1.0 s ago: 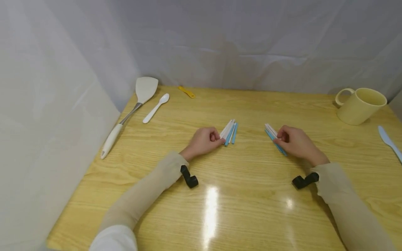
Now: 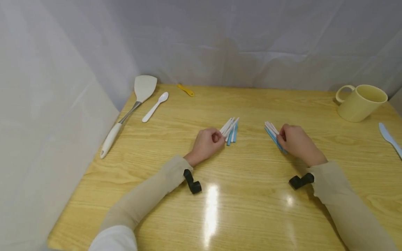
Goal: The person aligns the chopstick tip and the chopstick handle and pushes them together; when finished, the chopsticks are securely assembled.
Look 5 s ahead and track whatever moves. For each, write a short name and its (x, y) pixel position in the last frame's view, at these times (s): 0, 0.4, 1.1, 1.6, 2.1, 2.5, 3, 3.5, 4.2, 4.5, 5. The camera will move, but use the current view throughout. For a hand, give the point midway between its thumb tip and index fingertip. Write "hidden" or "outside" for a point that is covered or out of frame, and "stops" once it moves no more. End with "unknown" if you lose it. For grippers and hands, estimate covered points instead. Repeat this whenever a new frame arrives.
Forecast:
pale pink chopstick handle: (231, 128) (235, 126) (239, 129) (239, 131) (238, 131) (239, 132) (240, 148) (239, 161) (238, 162) (233, 156) (211, 152)
pale pink chopstick tip: (274, 132) (271, 129) (266, 108) (263, 112) (262, 113) (262, 113) (255, 118) (246, 125) (243, 128) (237, 122) (211, 121)
left hand: (217, 138) (220, 136) (223, 138) (223, 139) (223, 140) (223, 142) (230, 141) (238, 147) (235, 151) (231, 145) (209, 141)
right hand: (271, 136) (270, 127) (253, 113) (249, 117) (248, 118) (249, 119) (244, 121) (237, 129) (242, 126) (252, 124) (269, 129)

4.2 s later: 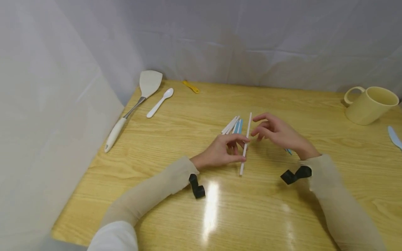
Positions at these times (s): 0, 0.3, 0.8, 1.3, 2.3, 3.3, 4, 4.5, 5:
pale pink chopstick handle: (243, 162) (238, 155) (216, 150) (199, 142) (181, 134) stops
pale pink chopstick tip: (249, 128) (243, 121) (216, 119) (199, 114) (187, 114) stops
pale pink chopstick tip: hidden hidden hidden (284, 132) (283, 131) (289, 122) (298, 120) stops
left hand: (240, 150) (236, 144) (213, 139) (197, 131) (180, 126) (185, 122) (204, 128) (217, 129) (225, 130)
right hand: (248, 125) (258, 123) (275, 129) (281, 131) (278, 133) (283, 126) (289, 121) stops

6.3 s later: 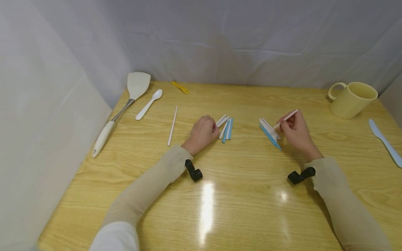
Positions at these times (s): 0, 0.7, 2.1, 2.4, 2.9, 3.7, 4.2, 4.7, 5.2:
pale pink chopstick handle: (220, 123) (228, 115) (244, 138) (245, 138) (245, 137) (244, 139) (247, 141) (245, 154) (245, 155)
pale pink chopstick tip: (285, 119) (284, 117) (256, 110) (253, 111) (252, 111) (253, 115) (254, 113) (249, 121) (249, 121)
left hand: (209, 129) (215, 120) (236, 147) (235, 148) (235, 147) (233, 148) (239, 144) stops
right hand: (275, 118) (273, 117) (247, 110) (244, 112) (242, 114) (243, 119) (245, 118) (240, 124) (242, 123)

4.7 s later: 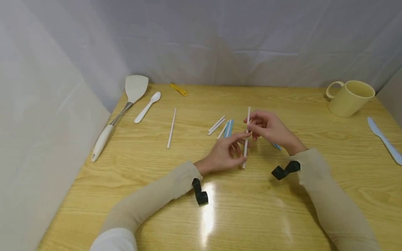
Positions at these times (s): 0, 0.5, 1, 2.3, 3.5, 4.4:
pale pink chopstick handle: (245, 155) (245, 156) (231, 150) (185, 141) (174, 138) (171, 139)
pale pink chopstick tip: (248, 121) (248, 122) (233, 118) (184, 119) (177, 118) (176, 118)
left hand: (241, 146) (241, 147) (228, 141) (182, 135) (173, 136) (170, 130)
right hand: (239, 125) (241, 124) (256, 123) (266, 128) stops

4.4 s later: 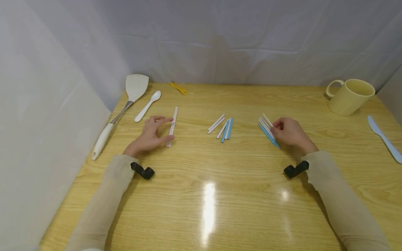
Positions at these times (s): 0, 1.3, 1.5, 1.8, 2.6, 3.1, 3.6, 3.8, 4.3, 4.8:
pale pink chopstick handle: (217, 125) (217, 125) (218, 125) (218, 125) (219, 120) (232, 131) (238, 141) (240, 144) (242, 149) (242, 147)
pale pink chopstick tip: (270, 123) (272, 115) (272, 115) (271, 116) (267, 115) (265, 114) (259, 114) (256, 116) (252, 118) (251, 119)
left hand: (170, 129) (204, 132) (205, 133) (204, 132) (207, 132) (222, 141) (232, 154) (233, 157) stops
right hand: (265, 127) (260, 121) (260, 121) (260, 121) (255, 118) (254, 115) (248, 117) (245, 118) (241, 123) (239, 126)

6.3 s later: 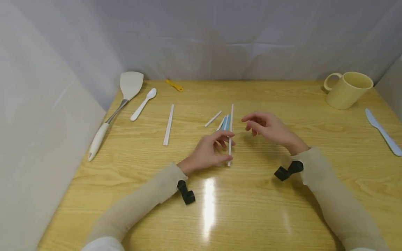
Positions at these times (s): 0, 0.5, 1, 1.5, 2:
pale pink chopstick handle: (230, 153) (198, 139) (194, 138) (182, 138) (181, 138)
pale pink chopstick tip: (232, 119) (195, 108) (193, 116) (185, 116) (182, 115)
left hand: (227, 146) (196, 133) (190, 136) (180, 134) (178, 131)
right hand: (238, 123) (256, 118) (261, 119) (262, 124) (263, 124)

